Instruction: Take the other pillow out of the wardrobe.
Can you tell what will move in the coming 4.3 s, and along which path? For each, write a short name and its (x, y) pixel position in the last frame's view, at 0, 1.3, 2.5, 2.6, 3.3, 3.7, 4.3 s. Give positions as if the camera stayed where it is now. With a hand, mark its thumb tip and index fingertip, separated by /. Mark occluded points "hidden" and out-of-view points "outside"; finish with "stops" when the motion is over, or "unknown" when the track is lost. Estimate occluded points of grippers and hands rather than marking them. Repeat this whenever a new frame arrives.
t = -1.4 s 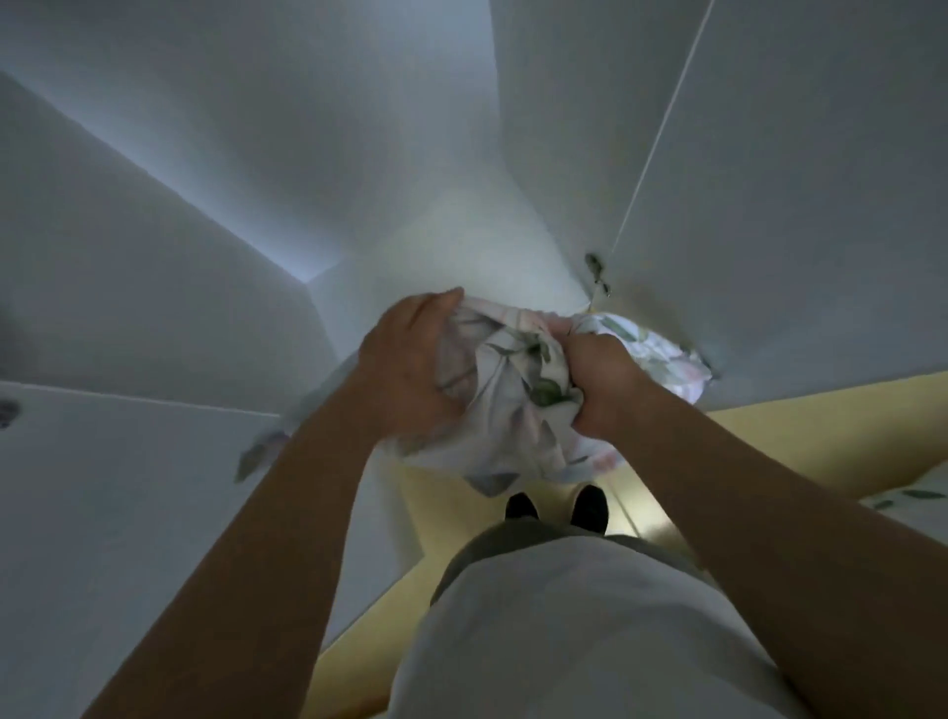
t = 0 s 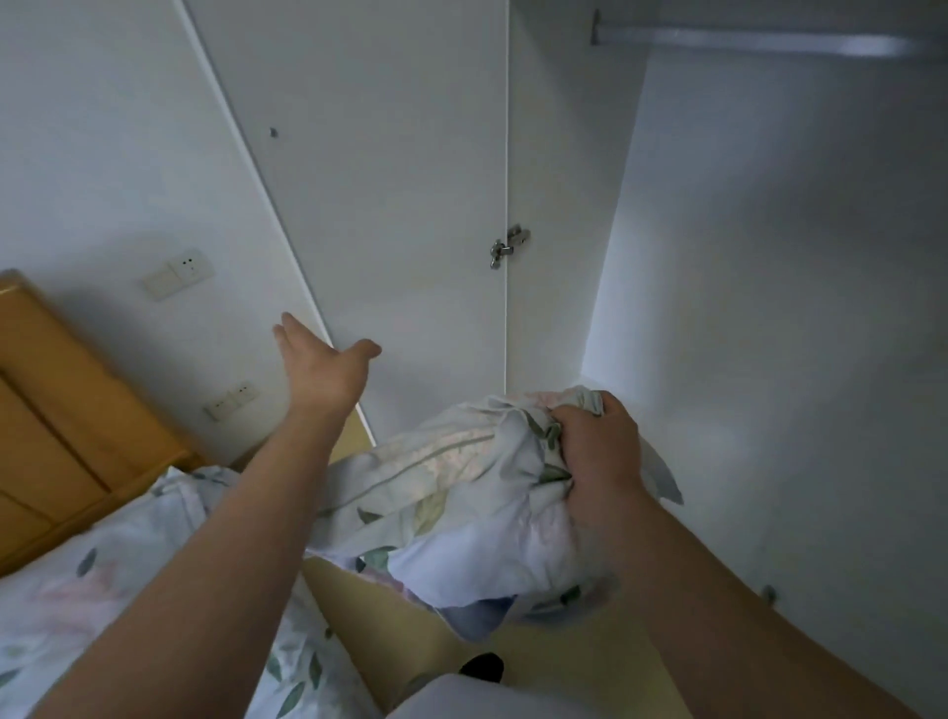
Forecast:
floral pillow: (474, 504) (613, 447) (597, 449) (597, 465) (698, 689) (670, 569) (650, 440)
white wardrobe door with black knob: (385, 208) (591, 164) (654, 188) stops
left hand: (372, 341)/(285, 320) (706, 269)/(665, 290) (913, 473)/outside outside outside (896, 502)/(927, 512) (799, 337)/(902, 318)
right hand: (558, 413)/(562, 414) (699, 400)/(712, 399) (750, 536)/(762, 531) (752, 580)/(768, 584) outside outside (835, 516)/(875, 523)

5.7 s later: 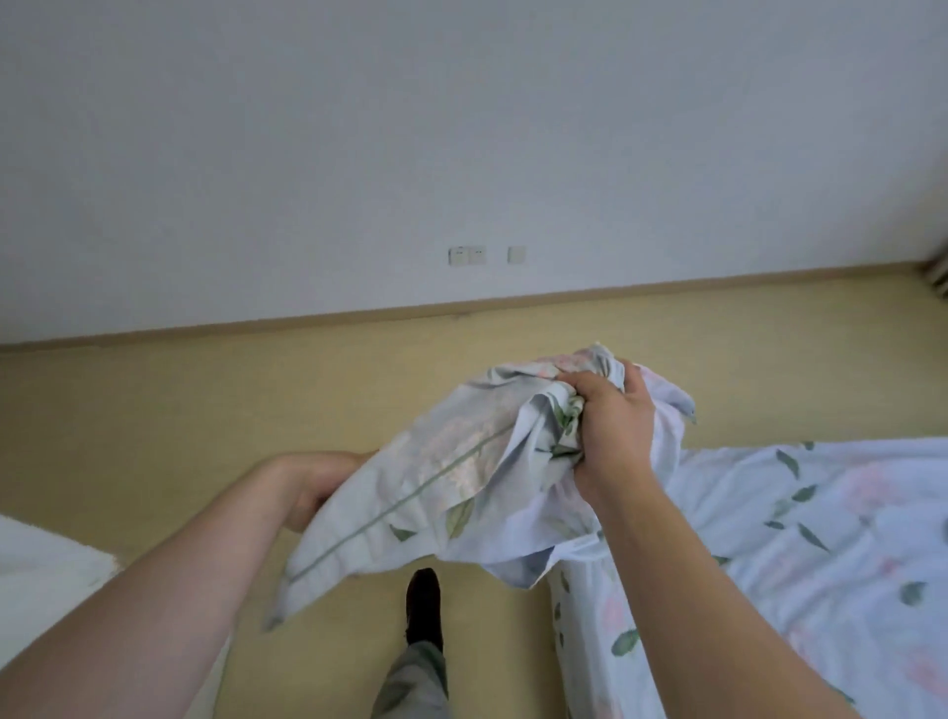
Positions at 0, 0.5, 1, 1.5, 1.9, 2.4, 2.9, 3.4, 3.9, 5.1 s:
floral pillow: (481, 474) (586, 238) (675, 172) (775, 123) (890, 118) outside outside outside outside hidden
left hand: (410, 468)/(402, 526) (563, 195)/(554, 209) (689, 120)/(690, 124) (784, 95)/(781, 97) (928, 85)/(917, 92) outside outside outside outside unknown
right hand: (563, 382)/(577, 370) (674, 228)/(683, 223) (744, 186)/(739, 190) (827, 125)/(821, 141) (935, 129)/(923, 147) outside outside outside outside unknown

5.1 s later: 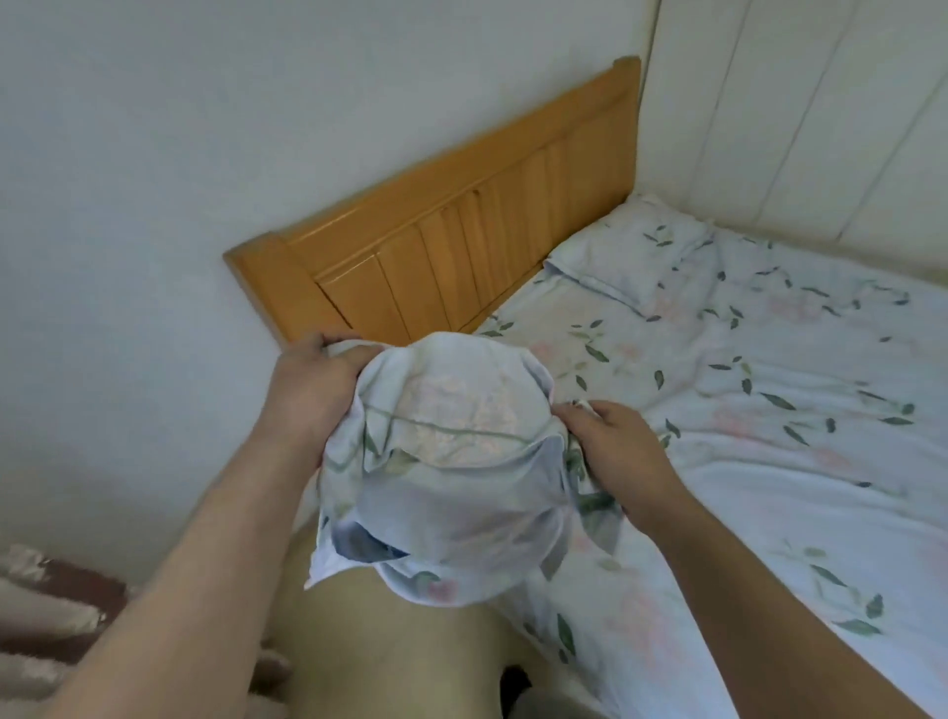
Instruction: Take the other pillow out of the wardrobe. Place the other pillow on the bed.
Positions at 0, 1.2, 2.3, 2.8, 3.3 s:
floral pillow: (452, 463) (522, 325) (511, 329) (491, 360) (480, 365)
left hand: (384, 344)/(371, 333) (445, 355)/(439, 359) (417, 355)/(421, 358) (395, 383)/(386, 399) (372, 399)/(372, 406)
right hand: (556, 401)/(573, 445) (529, 392)/(535, 402) (539, 422)/(526, 425) unknown

